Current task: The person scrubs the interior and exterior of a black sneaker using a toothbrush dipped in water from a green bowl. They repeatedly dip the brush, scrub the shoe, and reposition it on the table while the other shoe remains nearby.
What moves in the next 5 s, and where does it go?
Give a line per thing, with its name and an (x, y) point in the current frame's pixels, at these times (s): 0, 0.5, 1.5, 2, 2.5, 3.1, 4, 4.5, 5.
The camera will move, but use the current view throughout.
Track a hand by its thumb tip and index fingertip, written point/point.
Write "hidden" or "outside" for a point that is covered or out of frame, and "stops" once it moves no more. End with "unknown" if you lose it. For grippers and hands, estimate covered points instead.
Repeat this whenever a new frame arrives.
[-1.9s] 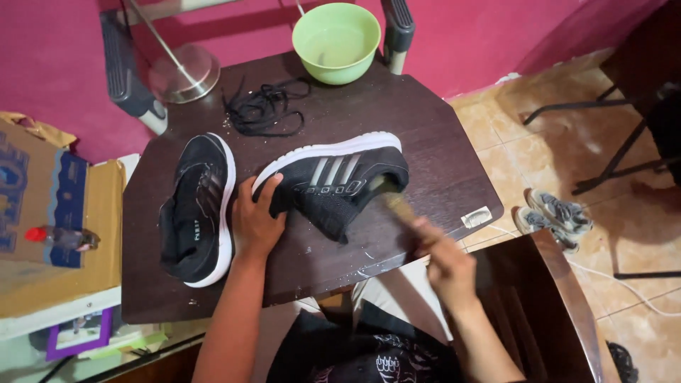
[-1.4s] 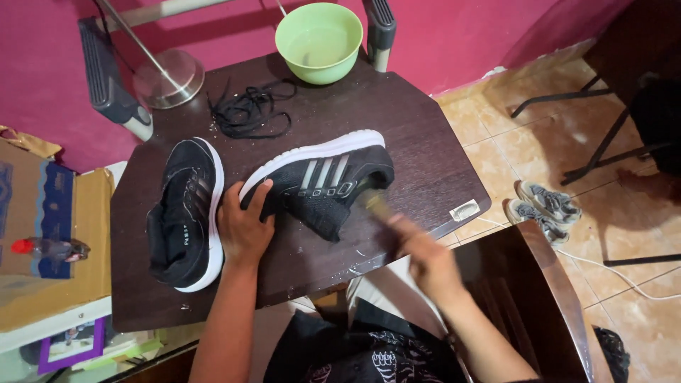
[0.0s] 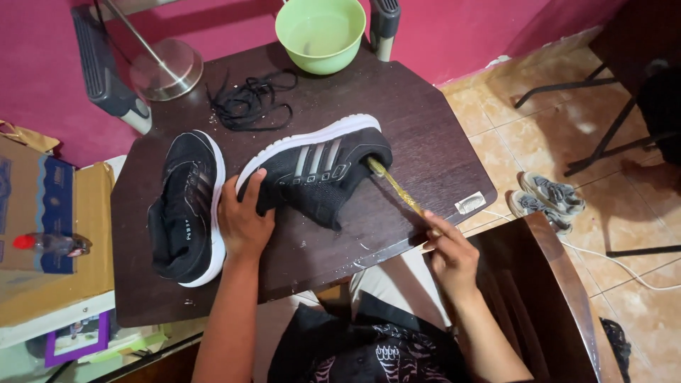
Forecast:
yellow toothbrush: (400, 191) (371, 223) (392, 182) (391, 177) (383, 182) (380, 185) (403, 163) (393, 174) (402, 156)
left hand: (270, 200)/(261, 174) (270, 200)/(260, 170) (272, 198)/(258, 165) (272, 197)/(259, 166) (273, 199)/(260, 167) (272, 196)/(260, 167) (281, 202)/(267, 172) stops
right hand: (436, 233)/(426, 252) (405, 253)/(403, 273) (423, 221)/(413, 229) (416, 205)/(408, 188) (414, 205)/(406, 191) (423, 198)/(416, 189) (421, 178)/(432, 182) (409, 174)/(412, 182) (414, 161)/(414, 165)

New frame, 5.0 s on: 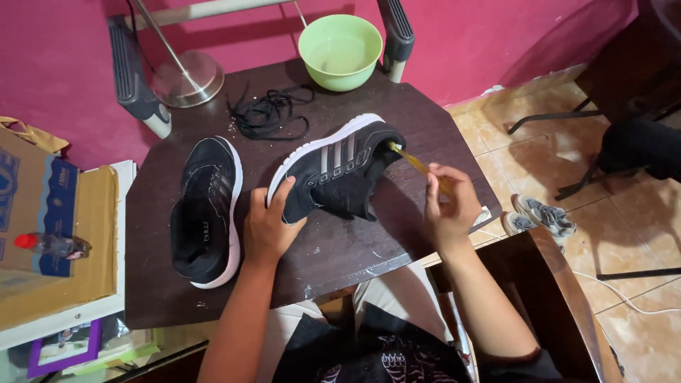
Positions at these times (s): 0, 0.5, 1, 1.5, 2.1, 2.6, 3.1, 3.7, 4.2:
yellow toothbrush: (420, 167) (411, 172) (403, 180) (409, 173) (407, 161) (399, 176) (402, 162) (383, 177) (385, 178)
right hand: (431, 172)/(431, 176) (422, 181)/(423, 190) (413, 183)/(422, 195) (418, 181)/(420, 189) (427, 175)/(428, 176) (415, 178)/(430, 177) (415, 163)/(415, 157) (389, 180)/(389, 174) (379, 188)/(379, 180)

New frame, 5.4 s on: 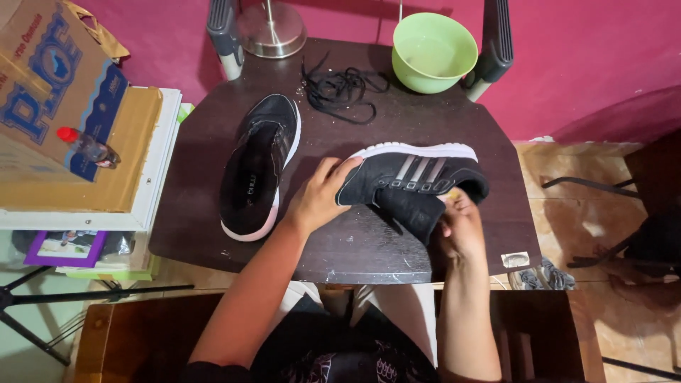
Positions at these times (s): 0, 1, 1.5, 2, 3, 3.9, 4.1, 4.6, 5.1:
black sneaker with white sole: (412, 183) (412, 188) (413, 187) (413, 188) (416, 191) (416, 191) (419, 190) (414, 214) (417, 212)
yellow toothbrush: (452, 196) (451, 200) (450, 203) (453, 212) (449, 207) (454, 206) (522, 217) (597, 229) (386, 251)
left hand: (348, 201)/(359, 162) (351, 204)/(359, 162) (350, 204)/(359, 163) (350, 203)/(359, 161) (353, 206)/(361, 165) (354, 207)/(362, 163) (358, 212)/(365, 165) (360, 244)/(356, 207) (348, 225)/(358, 204)
right hand: (443, 200)/(444, 193) (444, 206)/(444, 197) (444, 212)/(450, 202) (445, 215)/(452, 207) (455, 208)/(456, 210) (476, 214)/(478, 215) (583, 242)/(573, 237) (554, 292)/(554, 257) (408, 302)/(410, 269)

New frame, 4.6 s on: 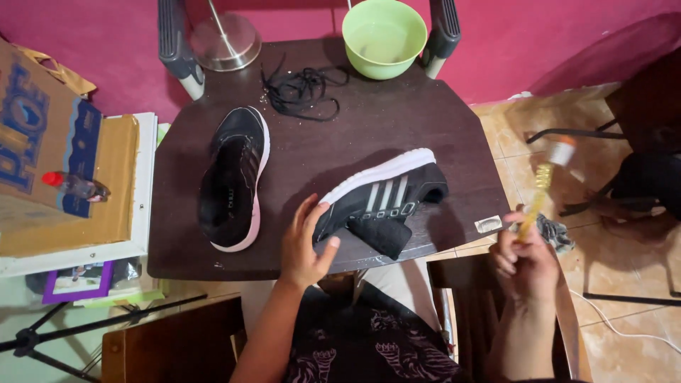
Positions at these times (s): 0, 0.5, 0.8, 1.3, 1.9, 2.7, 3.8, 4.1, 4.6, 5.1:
black sneaker with white sole: (379, 202) (379, 201) (378, 197) (377, 193) (379, 187) (368, 168) (371, 155) (365, 170) (353, 183) (339, 180)
yellow toothbrush: (542, 189) (362, 239) (373, 232) (362, 237) (445, 200) (498, 171) (438, 107) (444, 131) (411, 182) (418, 49)
left hand: (334, 238)/(325, 205) (319, 223)/(326, 202) (322, 223)/(327, 198) (318, 218)/(324, 193) (318, 213)/(321, 190) (305, 184)/(307, 164) (360, 165)/(356, 140) (355, 172)/(352, 156) (360, 227)/(337, 184) (336, 232)/(314, 201)
right hand: (512, 252)/(508, 221) (388, 281)/(384, 252) (405, 277)/(391, 250) (401, 284)/(382, 261) (470, 252)/(460, 221) (494, 189)/(487, 185) (400, 155)/(418, 138) (405, 176)/(430, 175) (410, 216)/(406, 220) (433, 66)/(427, 51)

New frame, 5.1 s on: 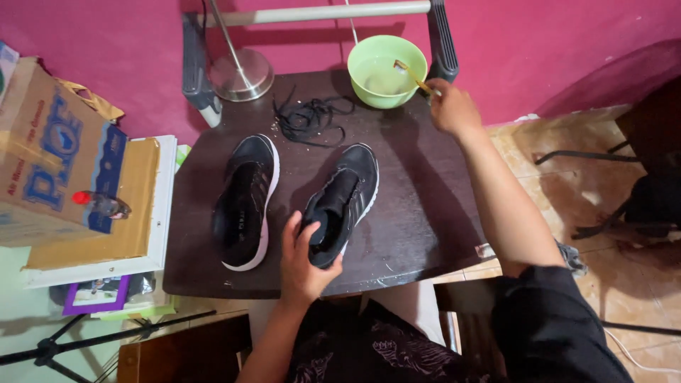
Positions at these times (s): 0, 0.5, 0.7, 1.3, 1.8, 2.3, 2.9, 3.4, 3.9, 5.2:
yellow toothbrush: (418, 82) (397, 77) (400, 75) (404, 72) (402, 72) (406, 71) (407, 73) (407, 71) (414, 70) (420, 64)
right hand: (432, 97)/(427, 84) (408, 78)/(412, 77) (414, 76)/(415, 76) (412, 74)/(418, 74) (413, 71)/(419, 72) (425, 71)/(416, 67) (425, 72)/(418, 70) (419, 70)/(425, 75) (438, 68)/(425, 67) (437, 92)/(436, 85)

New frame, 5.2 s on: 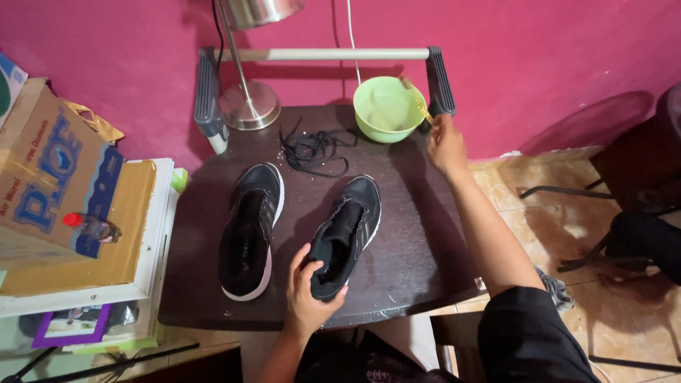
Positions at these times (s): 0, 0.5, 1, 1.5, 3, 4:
yellow toothbrush: (420, 105) (415, 110) (413, 112) (410, 112) (397, 243) (399, 235)
left hand: (344, 285)/(321, 264) (344, 285)/(321, 264) (344, 285)/(321, 264) (343, 284)/(321, 264) (313, 271)/(293, 255) (306, 267)/(290, 253)
right hand: (436, 131)/(435, 125) (435, 142)/(424, 124) (434, 141)/(420, 118) (435, 143)/(421, 121) (429, 272)/(413, 259) (428, 260)/(431, 272)

